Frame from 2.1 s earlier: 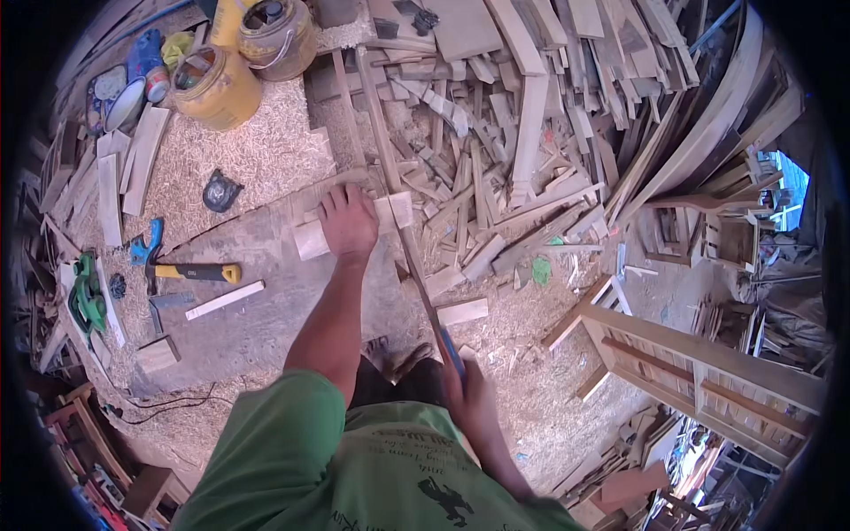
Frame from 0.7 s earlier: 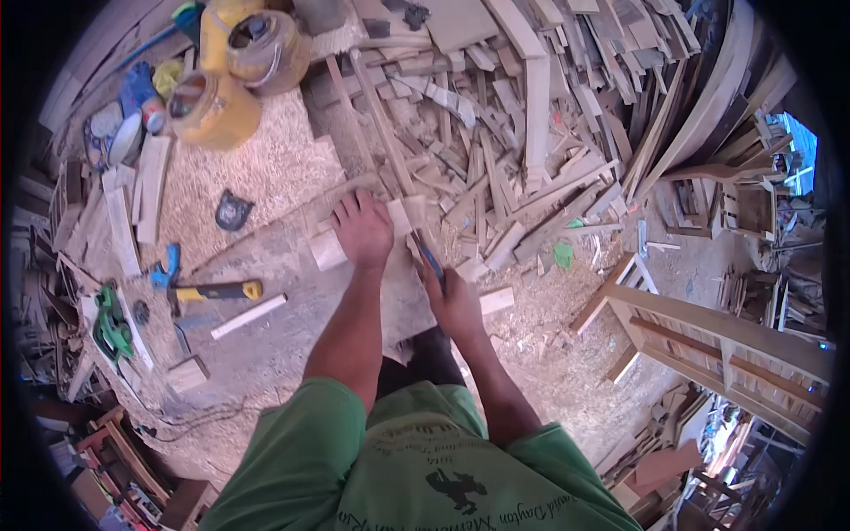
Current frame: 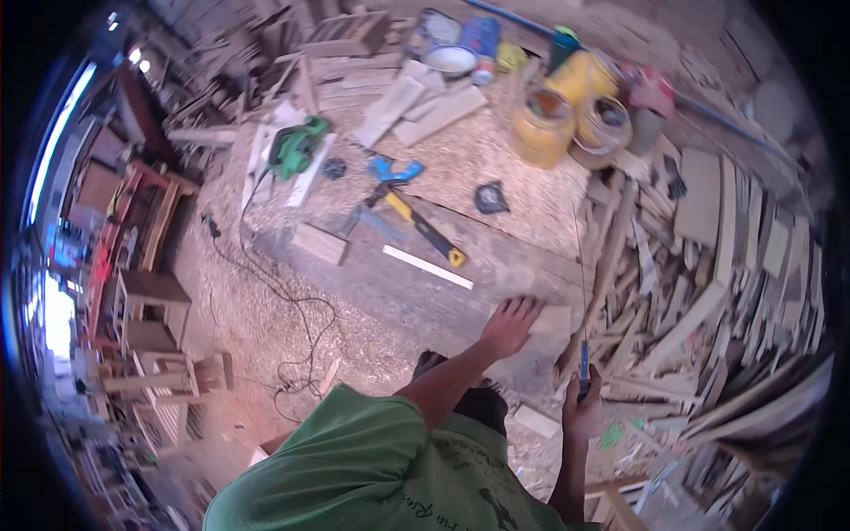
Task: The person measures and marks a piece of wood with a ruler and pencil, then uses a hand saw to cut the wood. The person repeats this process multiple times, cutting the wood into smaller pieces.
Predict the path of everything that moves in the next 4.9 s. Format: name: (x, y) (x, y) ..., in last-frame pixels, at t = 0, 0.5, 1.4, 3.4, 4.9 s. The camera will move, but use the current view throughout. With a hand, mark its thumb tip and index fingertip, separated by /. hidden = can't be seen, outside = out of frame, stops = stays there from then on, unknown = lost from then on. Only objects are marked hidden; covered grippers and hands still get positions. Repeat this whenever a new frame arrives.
hand saw with orange and black handle: (583, 312) (557, 285) (572, 295) (543, 296) (543, 296)
short pale wooden plank: (534, 319) (354, 268) (316, 209) stops
short pale wooden plank: (389, 112) (389, 112) (397, 107) (386, 290) (386, 290)
metal try square: (371, 219) (371, 219) (371, 219) (371, 219) (419, 309)
left hand: (530, 336)/(541, 300) (359, 282)/(360, 253) (396, 132)/(383, 111) (322, 293)/(324, 299) (416, 289)/(424, 272)
right hand: (574, 377)/(590, 366) (521, 352)/(540, 325) (529, 343)/(553, 343) (103, 275)/(85, 188) (435, 416)/(446, 407)

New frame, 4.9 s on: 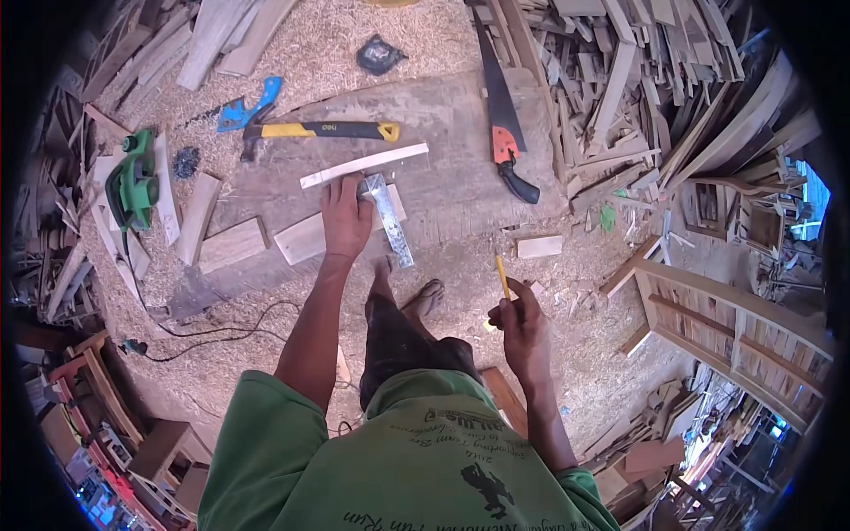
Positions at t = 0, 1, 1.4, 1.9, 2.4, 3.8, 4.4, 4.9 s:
hand saw with orange and black handle: (501, 113) (501, 113) (501, 113) (501, 113) (501, 113) (612, 143) (613, 153) (608, 142)
short pale wooden plank: (339, 226) (339, 226) (339, 226) (339, 226) (343, 223) (509, 115) stops
metal try square: (386, 215) (392, 214) (396, 215) (286, 177) (276, 176) stops
yellow pencil: (502, 276) (404, 197) (421, 243) hidden hidden hidden hidden hidden
left hand: (365, 199)/(360, 174) (380, 194)/(369, 171) (384, 195)/(372, 173) (286, 182)/(268, 175) (363, 232)/(341, 192) (525, 134)/(512, 95) (536, 99)/(517, 89) (536, 100)/(516, 88)
right hand: (506, 302)/(506, 284) (414, 214)/(412, 197) (437, 246)/(436, 238) unknown

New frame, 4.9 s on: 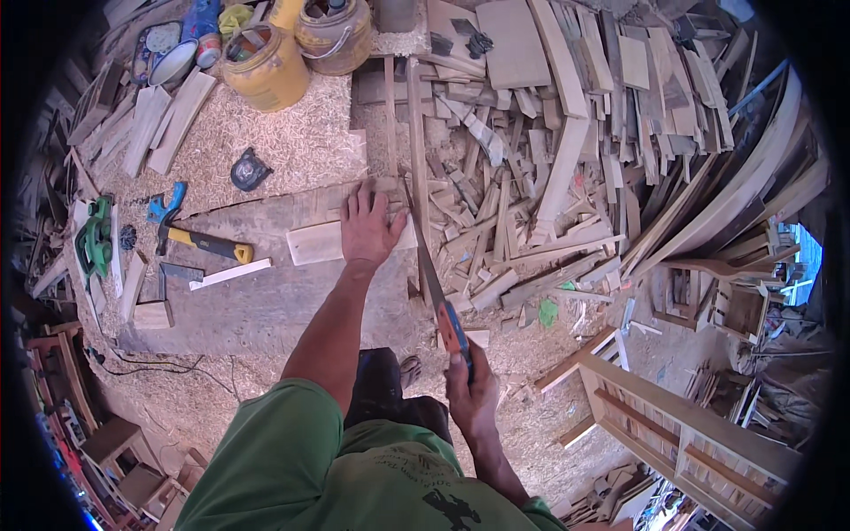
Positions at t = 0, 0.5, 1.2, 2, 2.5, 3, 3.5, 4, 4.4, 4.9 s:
hand saw with orange and black handle: (434, 285) (431, 276) (433, 307) (421, 239) (420, 238) (419, 240) (425, 245) (422, 239) stops
right hand: (455, 359)/(459, 341) (457, 349)/(457, 345) (463, 369)/(465, 361) (441, 297)/(444, 299) (437, 289)/(441, 295) (438, 294)/(442, 295) (441, 303)/(444, 301) (436, 298)/(442, 287) (432, 298)/(440, 291) (429, 292)/(436, 288)

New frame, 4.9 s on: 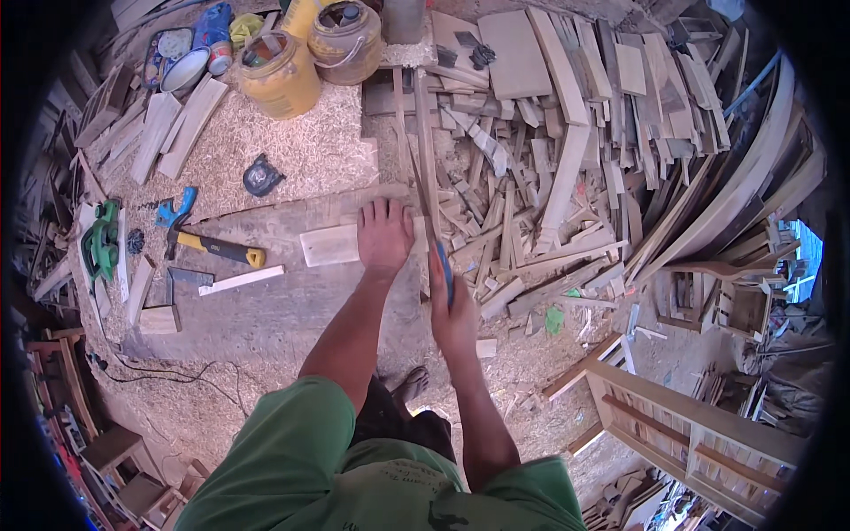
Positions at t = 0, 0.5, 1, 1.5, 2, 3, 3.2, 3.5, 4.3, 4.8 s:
hand saw with orange and black handle: (432, 236) (433, 244) (432, 237) (431, 255) (430, 258) (429, 257) (440, 343) (431, 247) (446, 334) (449, 322)
right hand: (439, 294)/(446, 291) (441, 311)/(449, 300) (438, 300)/(444, 294) (438, 316)/(444, 305) (436, 319)/(445, 305) (429, 320)/(437, 308) (443, 401)/(453, 384) (428, 303)/(436, 299) (457, 387)/(461, 381) (467, 377)/(467, 382)

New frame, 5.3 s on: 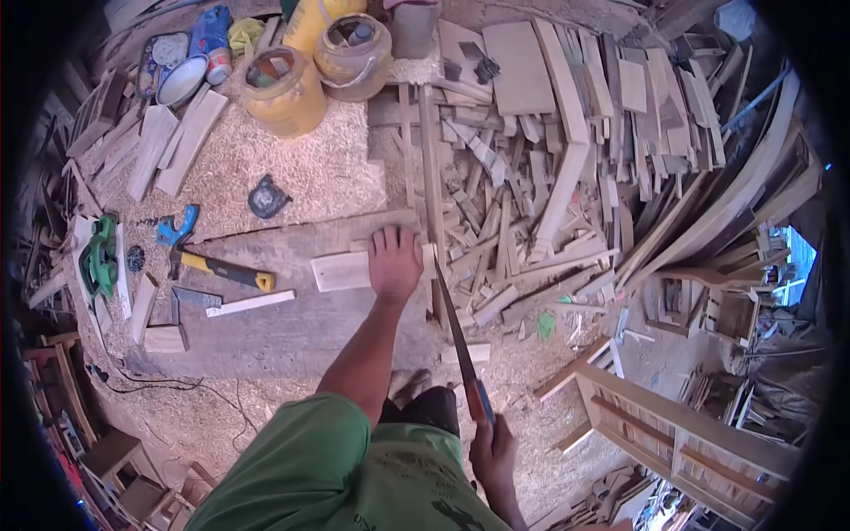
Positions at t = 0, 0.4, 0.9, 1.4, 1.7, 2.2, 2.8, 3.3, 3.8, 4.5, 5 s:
hand saw with orange and black handle: (464, 356) (458, 309) (458, 316) (460, 323) (456, 286) (456, 290) (452, 276) (451, 277) (449, 286) (455, 351) (486, 325)
short pale wooden plank: (373, 268) (371, 266) (370, 265) (368, 266) (374, 265) (373, 265) (372, 265) (373, 264) (372, 265) (372, 267) (372, 287)
left hand: (418, 240)/(408, 235) (415, 237)/(405, 231) (417, 241)/(405, 235) (415, 243)/(404, 236) (420, 238)/(409, 232) (420, 239)/(408, 233) (419, 243)/(407, 235) (420, 245)/(409, 237) (420, 244)/(408, 234) (419, 242)/(409, 235) (421, 301)/(421, 264)
right hand: (479, 408)/(476, 414) (470, 352)/(469, 362) (468, 368)/(467, 375) (465, 372)/(467, 378) (458, 335)/(459, 342) (456, 337)/(460, 341) (455, 312)/(458, 323) (453, 313)/(457, 325) (453, 326)/(457, 334) (465, 388)/(469, 398) (499, 375)/(511, 356)

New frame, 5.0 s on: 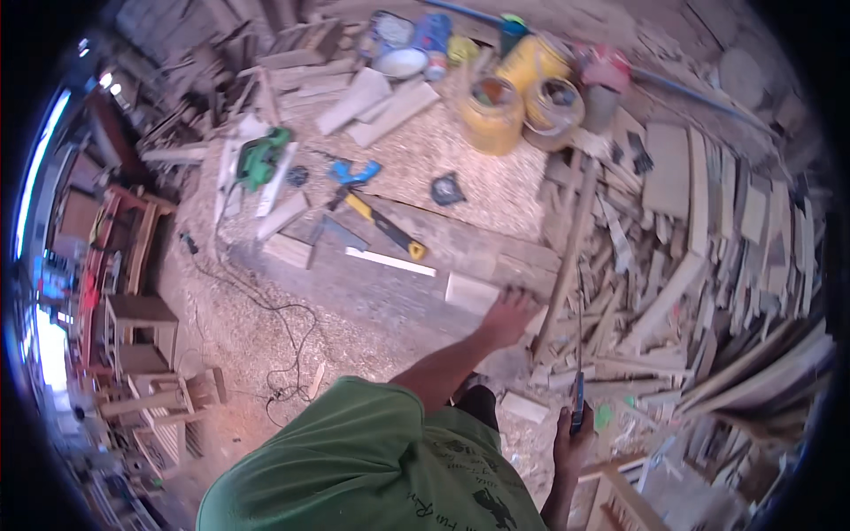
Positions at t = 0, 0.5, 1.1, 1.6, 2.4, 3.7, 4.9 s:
hand saw with orange and black handle: (579, 358) (497, 258) stops
short pale wooden plank: (491, 303) (395, 309) (387, 308) (387, 308) (373, 307) (372, 299) (393, 297)
thick pale wooden plank: (288, 251) (288, 251) (298, 252) (304, 259) (365, 298) (363, 293) (376, 291)
left hand: (527, 331)/(542, 300) (370, 283)/(347, 293) (293, 253)/(275, 253) (305, 242)/(293, 251) (351, 292)/(337, 291) (345, 285)/(345, 288) (354, 281)/(353, 280)
right hand: (565, 411)/(579, 402) (503, 332)/(511, 299) (472, 333)/(488, 312) (425, 342)/(441, 332) (391, 330)/(404, 290) (394, 321)/(402, 286) (407, 318)/(415, 286)

